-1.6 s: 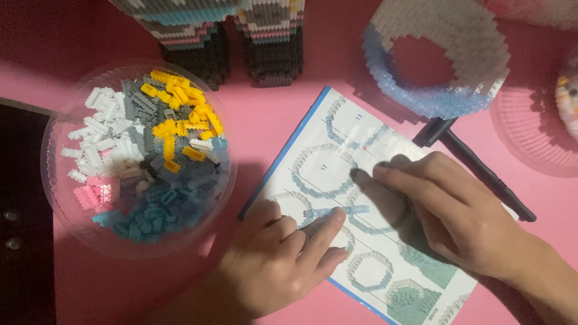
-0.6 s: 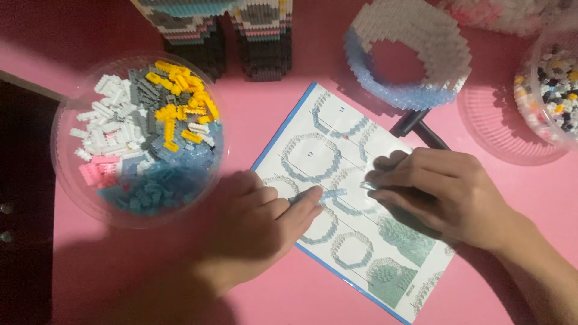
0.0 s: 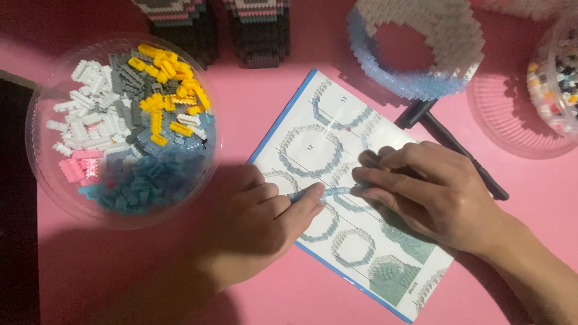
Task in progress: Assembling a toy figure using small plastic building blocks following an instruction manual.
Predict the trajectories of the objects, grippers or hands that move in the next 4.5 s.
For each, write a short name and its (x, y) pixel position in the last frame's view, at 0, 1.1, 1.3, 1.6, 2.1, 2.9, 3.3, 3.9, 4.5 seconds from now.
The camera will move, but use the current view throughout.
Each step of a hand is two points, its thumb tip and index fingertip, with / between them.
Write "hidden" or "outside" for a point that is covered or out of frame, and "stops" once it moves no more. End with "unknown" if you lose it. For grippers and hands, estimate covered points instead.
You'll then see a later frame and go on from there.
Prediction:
translucent blue block strip: (322, 192) (314, 194) (315, 196) (315, 197) (314, 196) (318, 195) (319, 194) (322, 197) (313, 200)
small translucent blue brick: (360, 185) (361, 189) (356, 190) (349, 191) (348, 193) hidden hidden (338, 197) (332, 194)
left hand: (316, 206)/(319, 180) (320, 222)/(320, 188) (319, 222)/(320, 188) (323, 225)/(321, 191) (323, 222)/(322, 190) (316, 209)/(337, 178) (314, 211)/(336, 179) (324, 206)/(319, 186) (303, 213)/(302, 189)
right hand: (368, 199)/(361, 176) (371, 203)/(363, 183) (368, 200)/(363, 187) (361, 202)/(353, 187) (360, 198)/(354, 186) (357, 192)/(354, 183) (353, 195)/(356, 187) (347, 207)/(341, 189) (354, 208)/(345, 199)

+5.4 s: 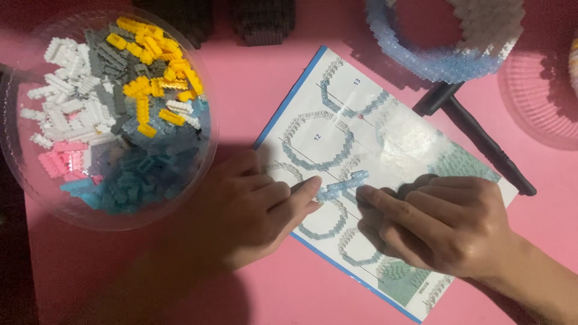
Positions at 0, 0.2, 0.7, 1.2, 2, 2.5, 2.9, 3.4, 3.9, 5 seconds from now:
translucent blue block strip: (334, 189) (341, 187) (346, 184) (351, 180) (341, 190) (351, 177) (354, 180) (357, 178) (350, 181) (354, 178)
left hand: (310, 207)/(314, 181) (313, 205)/(321, 179) (322, 199)/(332, 153) (332, 210)/(320, 183) (317, 194)/(310, 192) (315, 200)/(303, 192) (316, 195)/(313, 190) (317, 190)/(308, 200) (323, 196)/(320, 178) (326, 205)/(331, 185)
right hand: (378, 211)/(370, 190) (383, 206)/(374, 187) (378, 216)/(369, 199) (406, 226)/(390, 217) (168, 159)/(160, 144) (170, 170)/(147, 143) (155, 161)/(142, 138) (71, 165)/(88, 179) (155, 160)/(150, 137) (147, 173)/(149, 143)

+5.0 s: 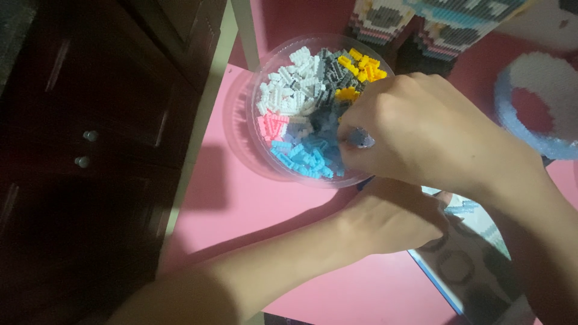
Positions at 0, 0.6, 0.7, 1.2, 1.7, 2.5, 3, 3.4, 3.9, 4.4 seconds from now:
translucent blue block strip: (457, 209) (454, 213) (458, 211) (450, 214) hidden hidden hidden hidden hidden (455, 221)
tiny turquoise brick: hidden hidden hidden hidden (385, 234) (390, 195) (323, 165) hidden hidden hidden
left hand: (430, 226)/(431, 214) (443, 226)/(428, 211) (451, 230)/(429, 212) (446, 227)/(438, 216) (427, 221)/(434, 213) (437, 217)/(432, 209) (439, 217)/(435, 209) (433, 224)/(431, 215) (433, 225)/(432, 217) (454, 222)/(438, 215)
right hand: (362, 157)/(360, 141) (338, 183)/(329, 157) (318, 161)/(313, 149) (302, 151)/(300, 143) (415, 251)/(404, 235) (409, 210)/(412, 206) (352, 180)/(346, 165) (414, 247)/(395, 211) (388, 186)/(387, 140) (537, 211)/(525, 192)

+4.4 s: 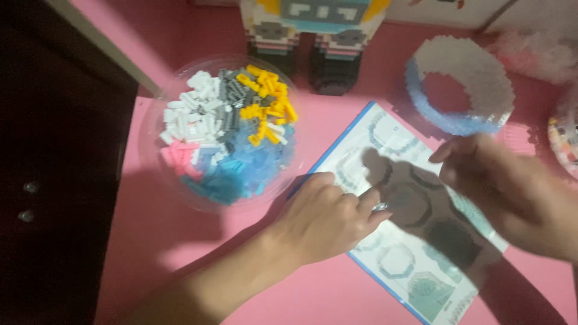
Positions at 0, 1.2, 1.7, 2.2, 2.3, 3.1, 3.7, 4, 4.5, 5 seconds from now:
translucent blue block strip: (379, 208) (388, 200) (392, 199) (392, 200) (392, 200) (394, 205) (393, 202) (389, 204) (390, 201) (391, 197)
left hand: (379, 209)/(364, 204) (380, 214)/(378, 180) (381, 214)/(386, 187) (380, 215)/(384, 188) (379, 214)/(384, 188) (379, 218)/(385, 192) (392, 207)/(412, 190) (392, 216)/(406, 196) (398, 206)/(405, 191) (392, 204)/(406, 189)
right hand: (455, 183)/(441, 166) (424, 214)/(421, 185) (426, 209)/(422, 190) (426, 205)/(416, 189) (425, 203)/(416, 188) (421, 203)/(413, 191) (416, 206)/(411, 187) (416, 205)/(412, 186) (412, 206)/(412, 189) (415, 212)/(411, 192)

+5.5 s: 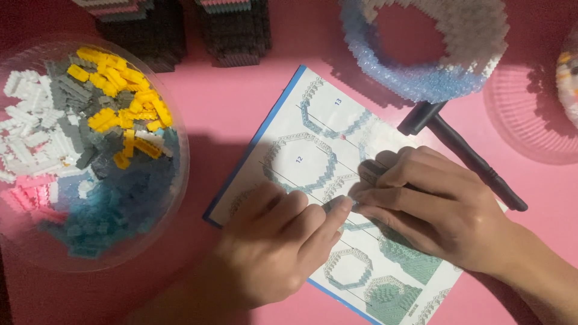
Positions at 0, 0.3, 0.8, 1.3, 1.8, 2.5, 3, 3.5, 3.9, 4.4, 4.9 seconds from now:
translucent blue block strip: hidden hidden hidden hidden (347, 213) (343, 217) (341, 220) (340, 227) (335, 224) (330, 218) (319, 221)
small translucent blue brick: (354, 203) hidden hidden hidden hidden hidden hidden (352, 220) (348, 215) (343, 208) (344, 207)
left hand: (334, 219)/(343, 199) (331, 220)/(341, 197) (338, 239)/(345, 207) (346, 250)/(351, 198) (344, 243)/(340, 194) (345, 246)/(338, 194) (342, 246)/(336, 200) (336, 240)/(339, 214) (331, 239)/(334, 210) (322, 224)/(320, 208) (326, 243)/(300, 215)
right hand: (363, 218)/(364, 202) (361, 219)/(364, 203) (370, 234)/(365, 211) outside outside outside outside (491, 237)/(479, 218) (395, 232)/(395, 208) (397, 225)/(389, 207) (382, 225)/(378, 207)

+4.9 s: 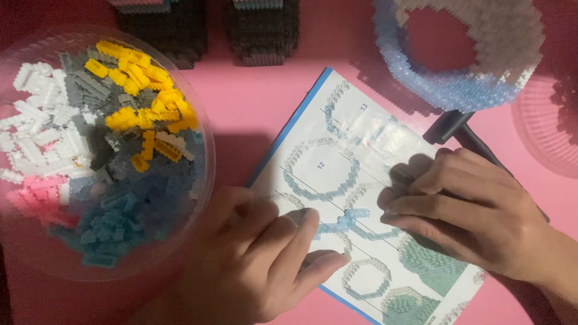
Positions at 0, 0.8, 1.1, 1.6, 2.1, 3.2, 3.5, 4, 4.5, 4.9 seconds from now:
translucent blue block strip: (331, 227) (330, 230) (324, 231) (324, 232) (330, 231) (329, 234) (329, 233) (331, 232) (333, 229) (318, 224)
small translucent blue brick: (358, 213) (357, 216) (356, 215) (354, 217) (356, 218) (354, 220) (353, 220) (352, 221) (352, 219) (356, 226)
left hand: (336, 250)/(311, 221) (330, 249)/(311, 219) (328, 246)/(308, 218) (324, 238)/(308, 220) (330, 240)/(330, 203) (331, 238)/(333, 198) (329, 240)/(333, 197) (328, 238)/(335, 198) (329, 237)/(337, 197) (318, 236)/(336, 218)
right hand: (394, 233)/(390, 214) (369, 278)/(357, 267) (374, 283)/(360, 274) (382, 280)/(374, 269) (382, 277)/(380, 267) (384, 267)/(404, 270) (386, 270)/(404, 268) (396, 262)/(401, 256) (386, 245)/(396, 232) (401, 244)/(391, 217)

